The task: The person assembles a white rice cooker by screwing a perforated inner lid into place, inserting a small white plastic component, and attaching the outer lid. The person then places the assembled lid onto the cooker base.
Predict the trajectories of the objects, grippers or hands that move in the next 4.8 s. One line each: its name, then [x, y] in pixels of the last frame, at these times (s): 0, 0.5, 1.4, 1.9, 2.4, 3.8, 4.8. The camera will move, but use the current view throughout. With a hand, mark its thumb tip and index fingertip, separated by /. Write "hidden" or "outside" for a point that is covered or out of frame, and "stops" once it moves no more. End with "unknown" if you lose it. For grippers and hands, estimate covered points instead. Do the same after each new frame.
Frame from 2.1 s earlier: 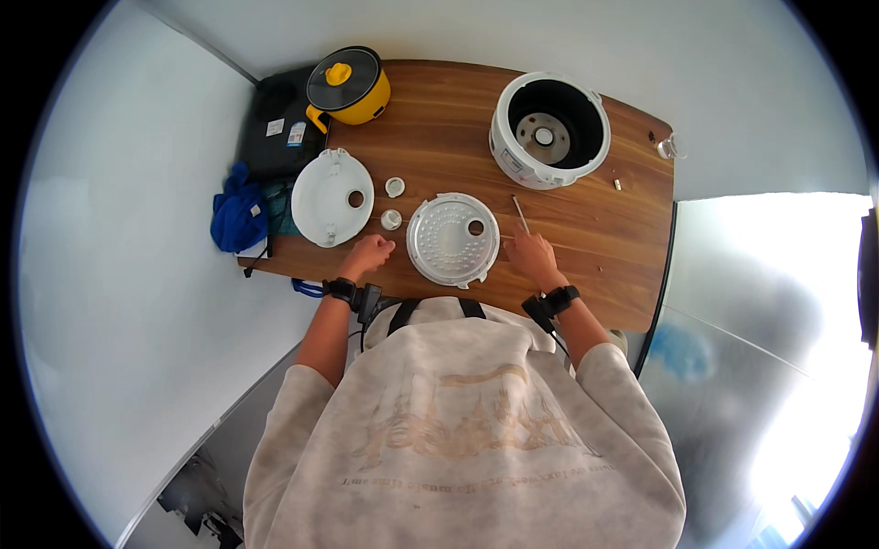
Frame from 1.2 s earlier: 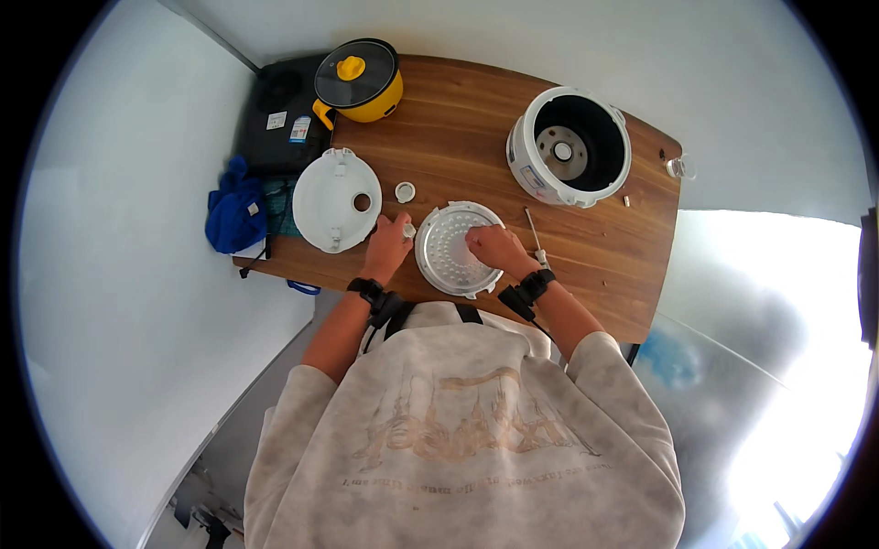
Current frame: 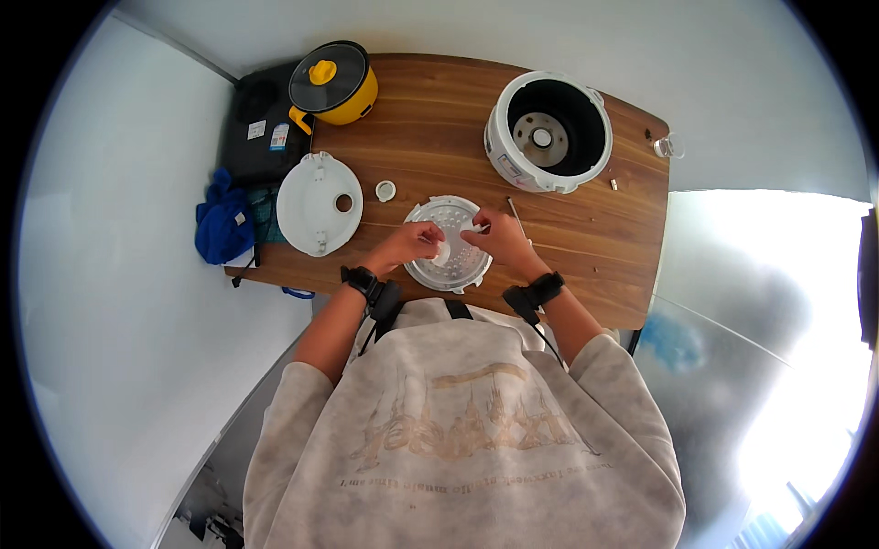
white slotted steam valve body: [475, 228] [487, 232] [452, 225] [453, 227] [461, 229] stops
white round steam valve cap: [385, 191] [386, 189] [433, 228] [440, 230] [447, 230] stops
left hand: [438, 250]/[441, 245] [390, 202]/[387, 177] [435, 248]/[442, 207] [445, 250]/[449, 208] [451, 251]/[456, 208] [461, 255]/[463, 206] [457, 255]/[464, 207]
right hand: [462, 237]/[474, 228] [477, 239]/[485, 228] [457, 243]/[466, 219] [454, 250]/[459, 215] [456, 254]/[468, 219] [473, 250]/[483, 214] [472, 249]/[477, 213]

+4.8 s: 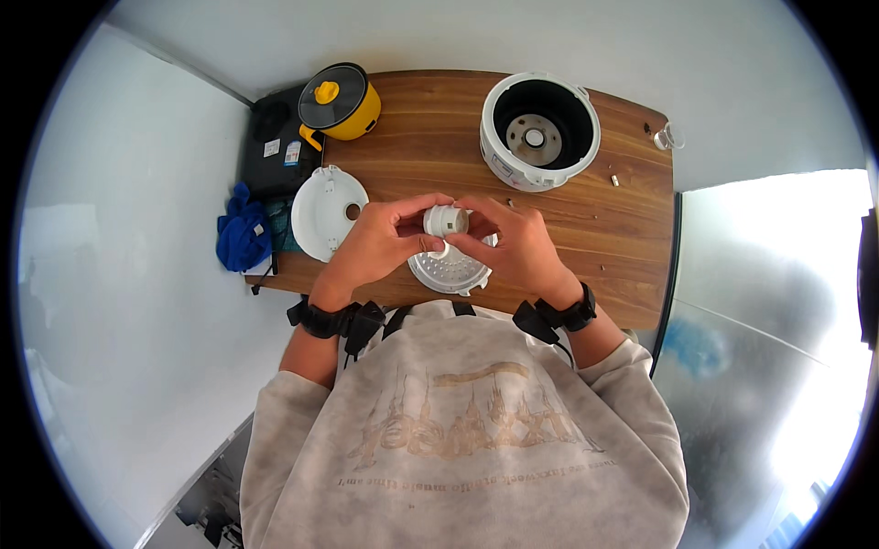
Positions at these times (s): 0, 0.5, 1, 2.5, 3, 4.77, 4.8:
white outer cooker lid: [330, 214] [330, 214] [330, 214] [329, 214] [326, 210] [423, 167] [423, 169]
white slotted steam valve body: [455, 221] [455, 224] [459, 213] [479, 230] [477, 232] [425, 194] [425, 195]
white round steam valve cap: [434, 221] [435, 223] [443, 213] [491, 228] [487, 227] hidden hidden
left hand: [442, 246]/[449, 202] [445, 251]/[448, 207] [450, 240]/[451, 196] [367, 235]/[355, 211] [331, 227]/[321, 215] [412, 227]/[395, 174] [414, 224]/[395, 173]
right hand: [455, 239]/[458, 205] [451, 238]/[464, 216] [457, 224]/[465, 208] [472, 232]/[479, 227] [470, 247]/[473, 214] [396, 208]/[440, 194] [396, 207]/[439, 194]

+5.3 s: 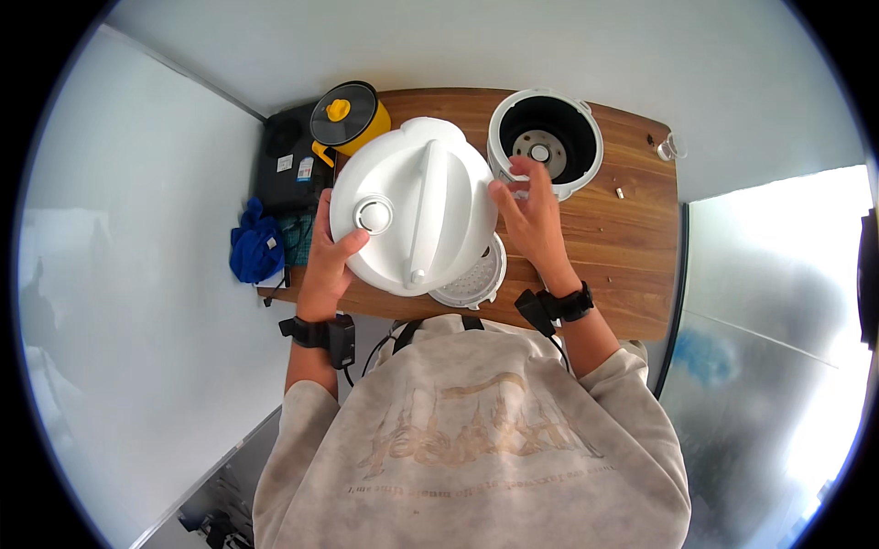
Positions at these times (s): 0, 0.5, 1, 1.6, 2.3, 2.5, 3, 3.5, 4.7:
white outer cooker lid: [413, 207] [430, 207] [451, 225] [391, 224] [366, 223] [378, 219] [404, 208] [433, 214] [430, 200]
white slotted steam valve body: hidden hidden hidden [384, 258] [367, 257] [378, 254] [401, 245] [430, 255] [427, 249]
white round steam valve cap: [374, 215] [374, 201] [398, 219] hidden hidden hidden hidden hidden hidden
translucent silicone sealing ring: hidden hidden hidden hidden hidden hidden [487, 264] [435, 251] [426, 248]
left hand: [369, 232]/[353, 187] [369, 210]/[360, 188] [389, 260]/[396, 226] [356, 257]/[359, 244] [340, 264]/[344, 246] [348, 261]/[350, 243] [374, 249]/[376, 227] [400, 250]/[405, 232] [412, 257]/[406, 222]
right hand: [486, 188]/[501, 169] [464, 215]/[468, 178] [500, 173]/[482, 178] [461, 190]/[449, 209] [459, 271]/[447, 249] [463, 262]/[457, 249] [490, 267]/[491, 259] [435, 250]/[440, 244] [426, 274]/[423, 239]

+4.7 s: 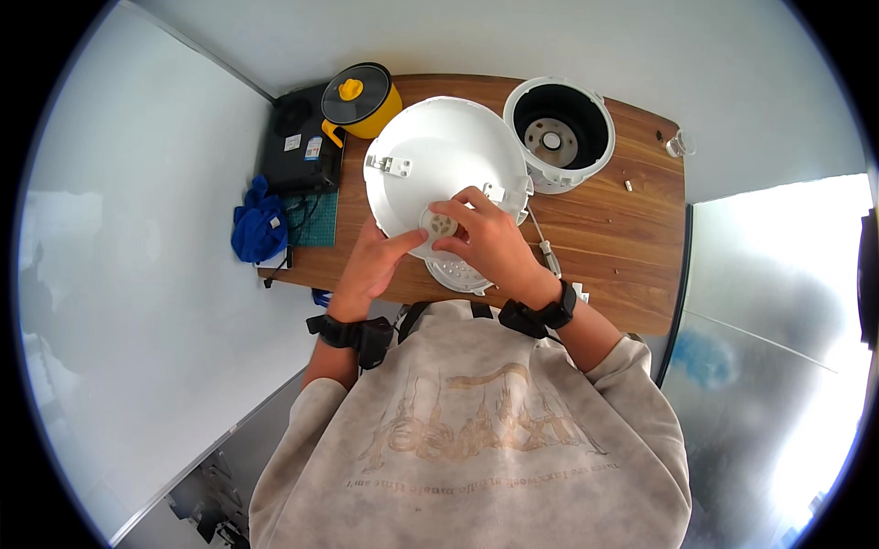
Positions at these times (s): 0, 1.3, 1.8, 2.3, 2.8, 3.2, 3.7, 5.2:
white outer cooker lid: [445, 176] [448, 171] [449, 172] [451, 174] [463, 179] [467, 187] [460, 167] [452, 172]
left hand: [423, 232]/[418, 197] [428, 237]/[407, 184] [428, 232]/[415, 191] [427, 236]/[416, 192] [433, 234]/[415, 187] [432, 238]/[418, 190] [430, 229]/[410, 177] [421, 221]/[421, 192]
right hand: [437, 250]/[436, 214] [457, 231]/[446, 205] [455, 231]/[451, 203] [457, 217]/[455, 208] [459, 217]/[456, 209] [455, 221]/[455, 214] [461, 214]/[454, 201] [463, 231]/[449, 222]

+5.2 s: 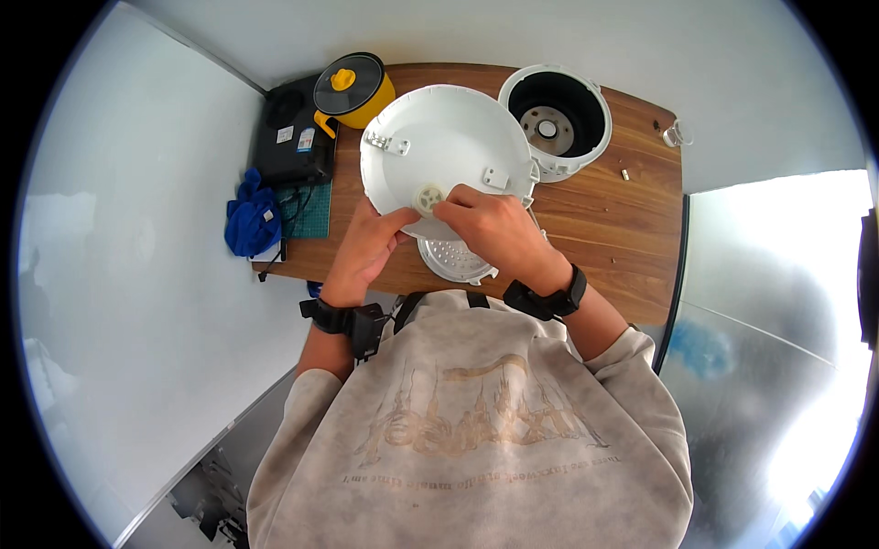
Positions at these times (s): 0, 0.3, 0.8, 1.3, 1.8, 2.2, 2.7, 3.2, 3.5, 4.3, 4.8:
white outer cooker lid: [446, 162] [448, 166] [442, 166] [441, 163] [462, 180] [463, 180] [467, 181] [455, 167] [453, 166] [440, 157] [400, 179]
white slotted steam valve body: [429, 199] [430, 200] [429, 203] [426, 208] [436, 221] [436, 223] [433, 223] [433, 215] [431, 213] [424, 203] [384, 212]
translucent silicone sealing ring: [429, 199] [430, 200] [429, 203] [426, 206] [436, 222] [435, 222] [433, 224] [433, 215] [431, 213] [424, 203] [382, 212]
left hand: [415, 212]/[415, 183] [415, 212]/[414, 183] [412, 210]/[407, 181] [412, 218]/[398, 178] [425, 231]/[409, 176] [425, 231]/[409, 177] [420, 228]/[409, 179] [422, 225]/[402, 174] [422, 224]/[400, 173] [415, 216]/[403, 176] [364, 202]/[363, 183]
right hand: [458, 222]/[443, 213] [459, 225]/[445, 218] [461, 230]/[445, 222] [450, 223]/[447, 219] [451, 215]/[449, 209] [453, 216]/[453, 209] [450, 216]/[452, 209] [453, 215]/[456, 205] [453, 212]/[454, 203] [449, 212]/[443, 193] [477, 212]/[472, 195]

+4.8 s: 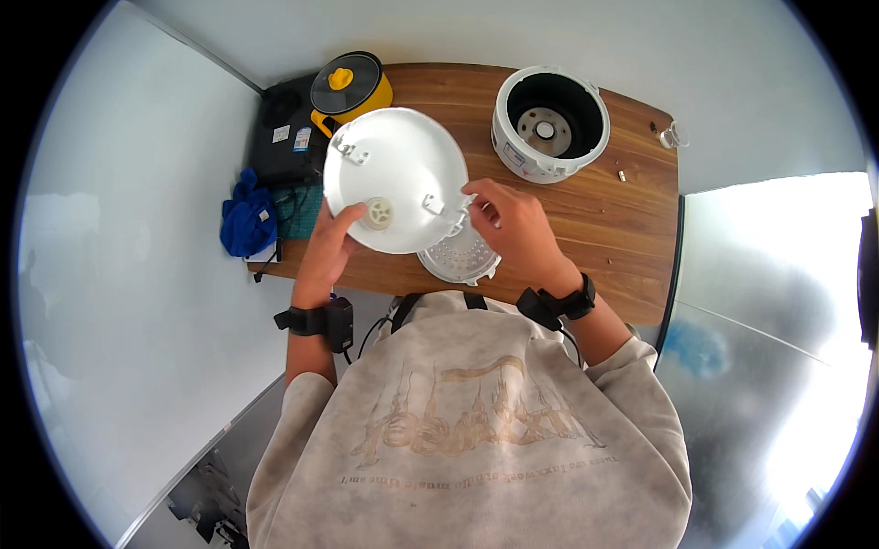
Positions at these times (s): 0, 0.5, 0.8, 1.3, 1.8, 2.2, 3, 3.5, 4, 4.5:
white outer cooker lid: [396, 180] [364, 216] [357, 232] [354, 230] [364, 212] [389, 212] [394, 207] [399, 209] [392, 210] [399, 213]
perforated inner lid: [459, 242] [459, 242] [459, 242] [441, 234] [244, 340] [174, 341] [102, 343] [201, 273] [153, 295] [180, 282]
white slotted steam valve body: [379, 213] [343, 241] [336, 255] [333, 248] [338, 225] [354, 224] [367, 222] [369, 221] [362, 223] [370, 227]
translucent silicone sealing ring: [378, 213] [341, 241] [335, 255] [332, 248] [336, 225] [352, 224] hidden hidden hidden hidden
left hand: [360, 203]/[359, 183] [315, 218]/[329, 211] [309, 231]/[323, 224] [307, 224]/[326, 220] [310, 193]/[338, 186] [321, 182]/[367, 179] [319, 173]/[375, 172] [324, 168]/[380, 168] [319, 168]/[375, 168] [315, 173]/[379, 170]
right hand: [474, 212]/[468, 195] [504, 230]/[507, 218] [495, 235]/[507, 216] [502, 234]/[518, 217] [451, 259]/[459, 244] [377, 280]/[367, 271] [412, 226]/[419, 200] [470, 197]/[477, 186] [468, 198]/[468, 191] [470, 186]/[479, 172]

